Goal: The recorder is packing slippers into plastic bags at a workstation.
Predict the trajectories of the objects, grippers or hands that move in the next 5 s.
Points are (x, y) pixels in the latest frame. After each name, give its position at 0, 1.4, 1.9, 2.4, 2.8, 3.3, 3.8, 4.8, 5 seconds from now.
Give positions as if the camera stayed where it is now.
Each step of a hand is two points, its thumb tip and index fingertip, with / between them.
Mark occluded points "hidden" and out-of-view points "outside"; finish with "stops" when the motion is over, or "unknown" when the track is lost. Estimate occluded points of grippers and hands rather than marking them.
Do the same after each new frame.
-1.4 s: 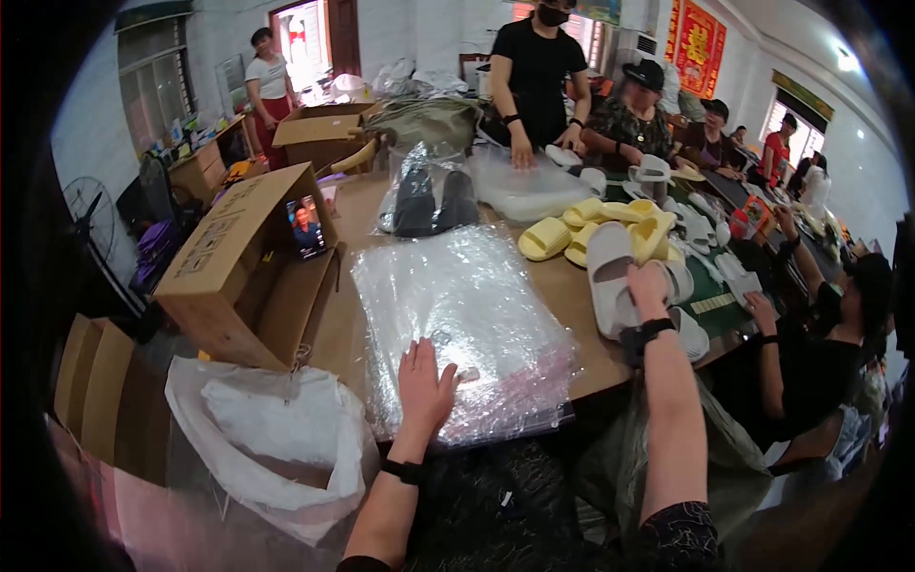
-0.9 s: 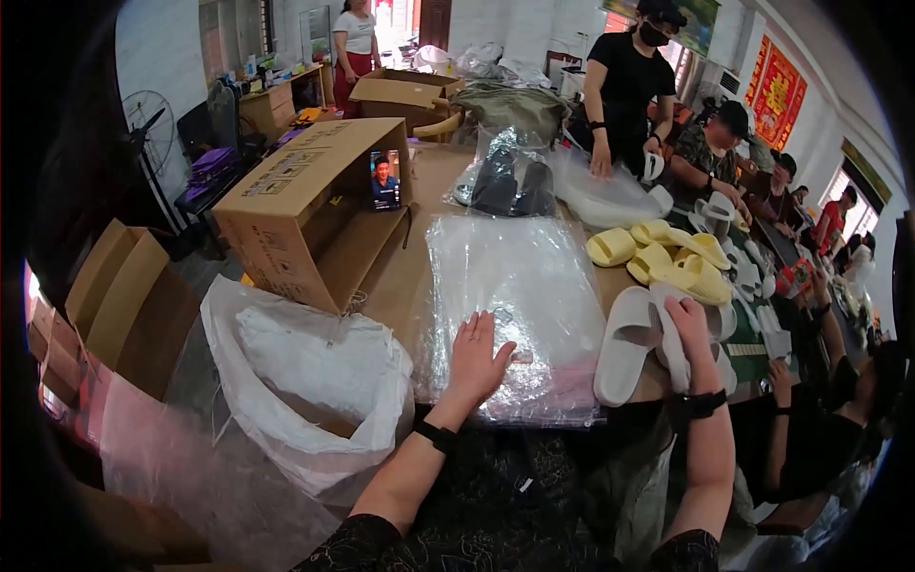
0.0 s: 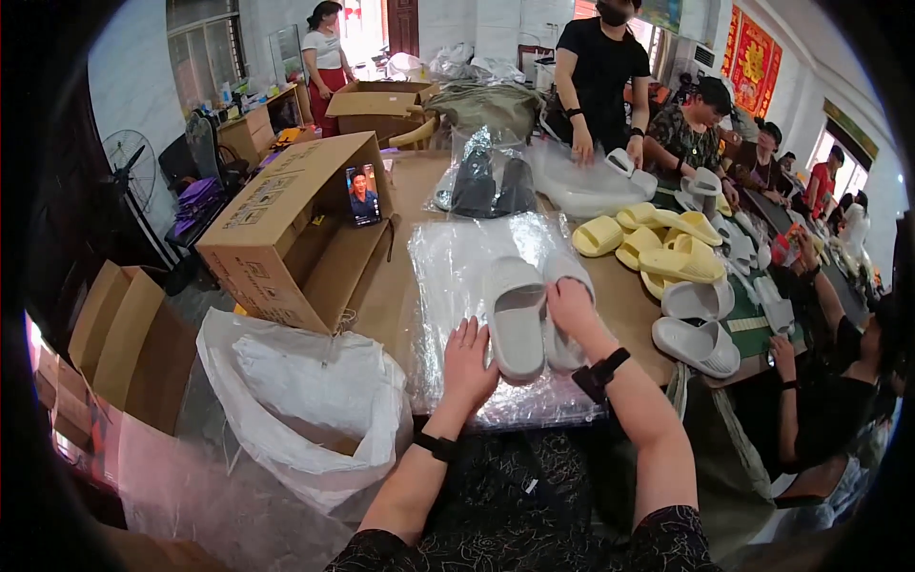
pair of light grey slippers: (540, 315) (563, 325) (622, 377) (632, 391) (640, 394) (568, 412) (557, 394) (527, 322) (527, 322)
clear plastic bag: (497, 316) (497, 316) (497, 316) (503, 323) (507, 324) (508, 320) (511, 319) (525, 339) (525, 339)
left hand: (494, 356)/(483, 327) (502, 365)/(486, 332) (509, 386)/(505, 347) (510, 378)/(513, 357) (506, 359)/(504, 354) (507, 337)/(505, 332) (548, 377)/(552, 368) (490, 336)/(480, 314) (493, 339)/(482, 312)
right hand: (544, 281)/(556, 287) (561, 315)/(575, 321) (637, 384)/(638, 376) (646, 400)/(655, 380) (650, 405)/(660, 382) (573, 422)/(587, 420) (557, 392)/(575, 397) (541, 458)/(524, 441) (554, 342)/(553, 328)

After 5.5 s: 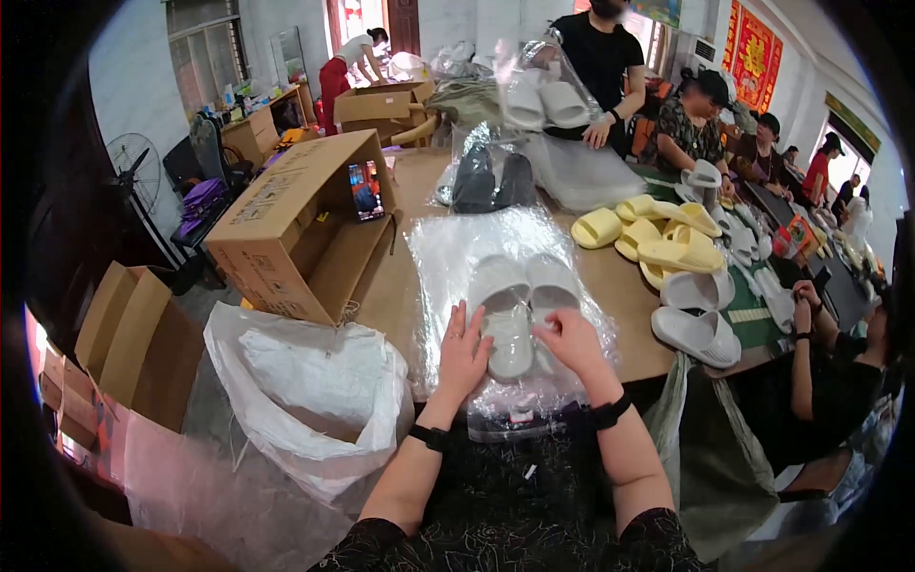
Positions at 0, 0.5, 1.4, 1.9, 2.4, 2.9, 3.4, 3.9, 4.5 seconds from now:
pair of light grey slippers: (526, 312) (523, 313) (706, 415) hidden hidden hidden hidden hidden hidden
pair of light grey slippers: (696, 315) (696, 315) (696, 315) (696, 315) (711, 316) (695, 282) (531, 280) (526, 285) (528, 288)
clear plastic bag: (523, 329) (523, 323) (705, 416) hidden hidden hidden hidden hidden hidden
left hand: (488, 340)/(482, 310) (487, 341)/(476, 310) (476, 338)/(464, 309) (475, 339)/(459, 310) (483, 341)/(468, 312) (489, 341)/(471, 311) (487, 340)/(471, 312) (490, 341)/(473, 312) (492, 344)/(481, 323)
right hand: (533, 331)/(550, 325) (519, 302)/(535, 305) (718, 427)/(718, 415) (699, 386)/(695, 387) (729, 352)/(741, 346) (737, 288)/(747, 261) (595, 259)/(595, 233) (563, 255)/(566, 238) (524, 279)/(539, 280)

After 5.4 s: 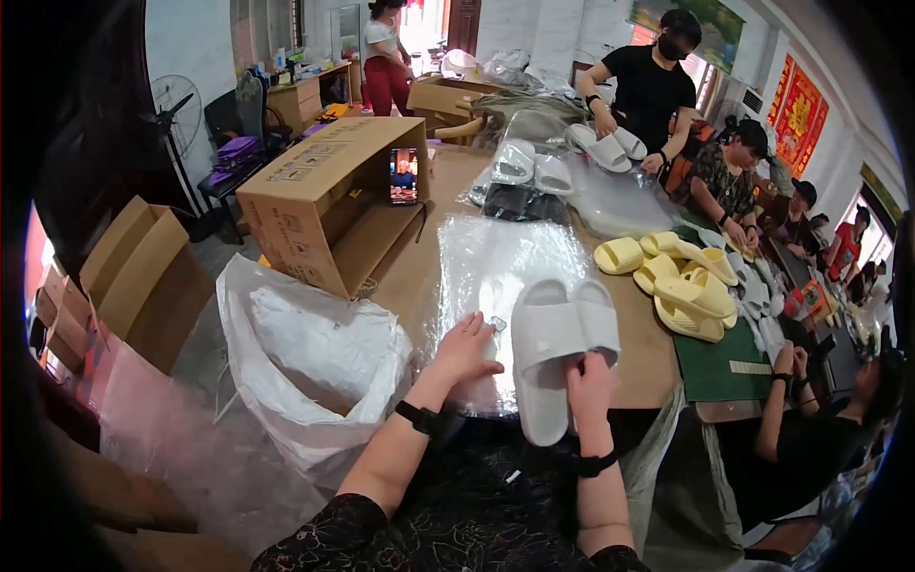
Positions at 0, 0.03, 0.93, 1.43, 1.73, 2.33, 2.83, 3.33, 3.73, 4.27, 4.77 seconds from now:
pair of light grey slippers: (563, 352) (560, 355) (621, 397) (619, 407) (592, 406) (556, 411) (546, 397) (550, 294) (542, 320) stops
clear plastic bag: (512, 310) (512, 310) (515, 316) (517, 319) (516, 316) (522, 302) (530, 312) (551, 315) (544, 336) stops
left hand: (500, 370)/(489, 326) (501, 370)/(490, 325) (518, 383)/(525, 355) (518, 372)/(524, 351) (522, 349)/(525, 337) (517, 340)/(529, 321) (542, 381)/(559, 359) (541, 399)/(568, 378) (489, 343)/(482, 313) (503, 349)/(495, 315) (467, 325)/(439, 299)
right hand: (573, 361)/(582, 366) (569, 362)/(578, 365) (633, 408)/(635, 394) (628, 419)/(631, 405) (600, 423)/(610, 406) (568, 418)/(577, 417) (553, 393)/(563, 395) (545, 308)/(557, 309) (526, 377)/(536, 353) (566, 321)/(573, 319) (547, 324)/(564, 326)

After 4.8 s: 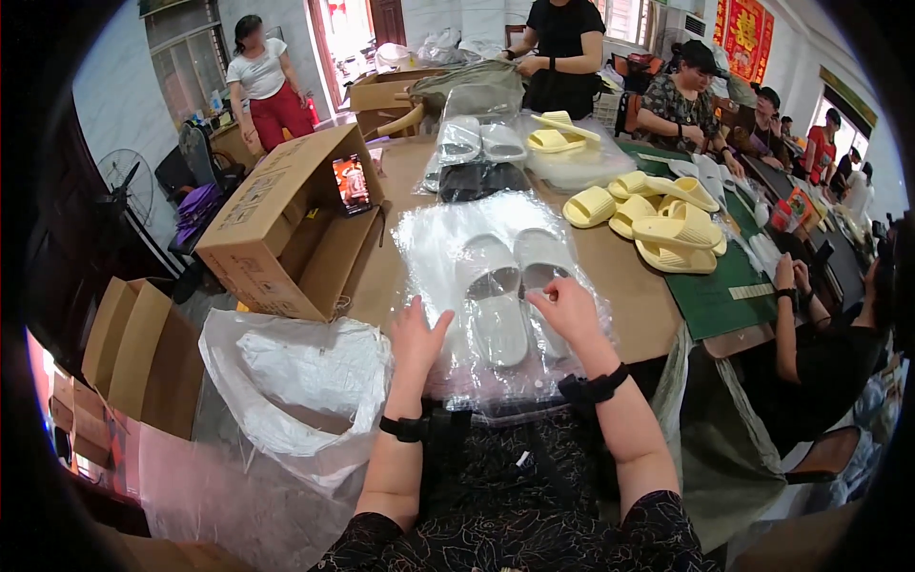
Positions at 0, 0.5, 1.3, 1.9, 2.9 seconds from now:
pair of light grey slippers: (519, 296) (519, 291) (721, 429) hidden hidden
clear plastic bag: (520, 312) (523, 298) (723, 426) hidden hidden
left hand: (449, 316)/(416, 297) (461, 331)/(424, 307) (474, 325)/(439, 301) (449, 316)/(405, 299) (431, 282)/(425, 241)
right hand: (529, 296)/(548, 293) (510, 276)/(521, 279) (717, 458)/(717, 444) (589, 270)/(601, 270) (578, 307)/(584, 300)

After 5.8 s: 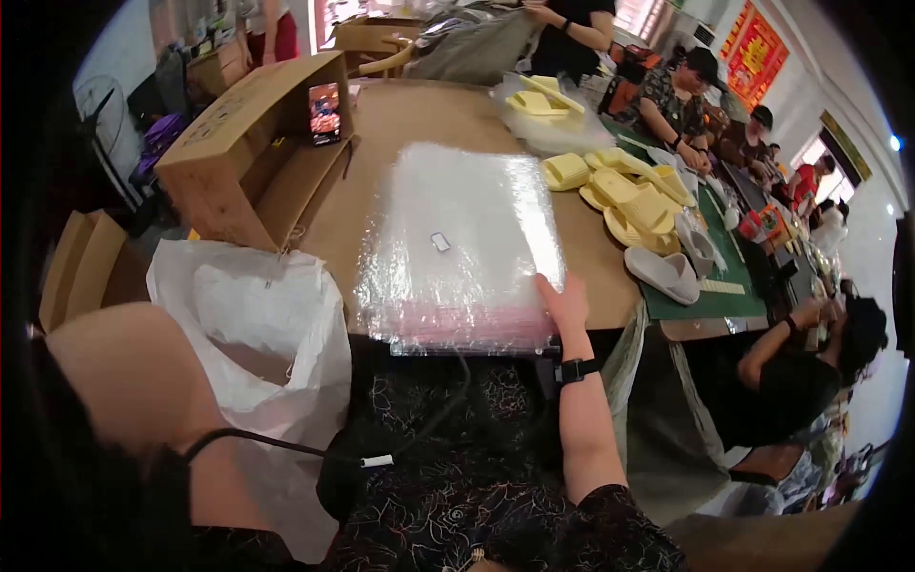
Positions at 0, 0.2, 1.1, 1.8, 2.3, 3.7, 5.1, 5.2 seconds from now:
pair of light grey slippers: (675, 263) (675, 263) (694, 251) (482, 160) (469, 187) (496, 238) (583, 333) (581, 333)
stack of clear plastic bags: (465, 253) (441, 252) (459, 252) stops
right hand: (536, 279)/(559, 271) (538, 273)/(558, 264) (694, 279)/(712, 278) (549, 185)/(561, 151) (521, 190)/(524, 171) (474, 239)/(491, 237) (591, 338)/(587, 325) (587, 339)/(585, 326)

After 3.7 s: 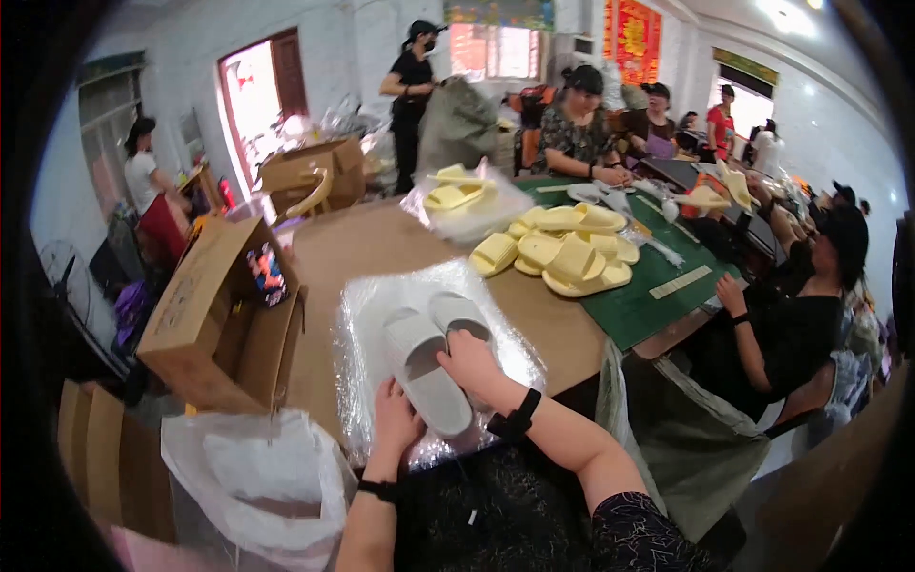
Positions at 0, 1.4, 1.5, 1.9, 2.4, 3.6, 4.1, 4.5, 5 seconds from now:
pair of light grey slippers: (443, 357) (554, 406) (553, 405) (551, 404) (546, 408) (565, 400) (505, 429) (495, 409) (462, 350)
left hand: (428, 405)/(423, 385) (448, 430)/(439, 396) (447, 425)/(438, 396) (438, 405)/(434, 386) (444, 411)/(432, 390) (425, 391)/(434, 386) (435, 389)/(443, 378) (477, 419)/(489, 399) (478, 449)/(498, 428)
right hand: (439, 350)/(455, 342) (573, 399)/(568, 387) (570, 401)/(567, 388) (567, 404)/(566, 387) (562, 406)/(561, 396) (579, 407)/(577, 391) (516, 434)/(527, 429) (499, 405)/(509, 403) (457, 346)/(469, 343)

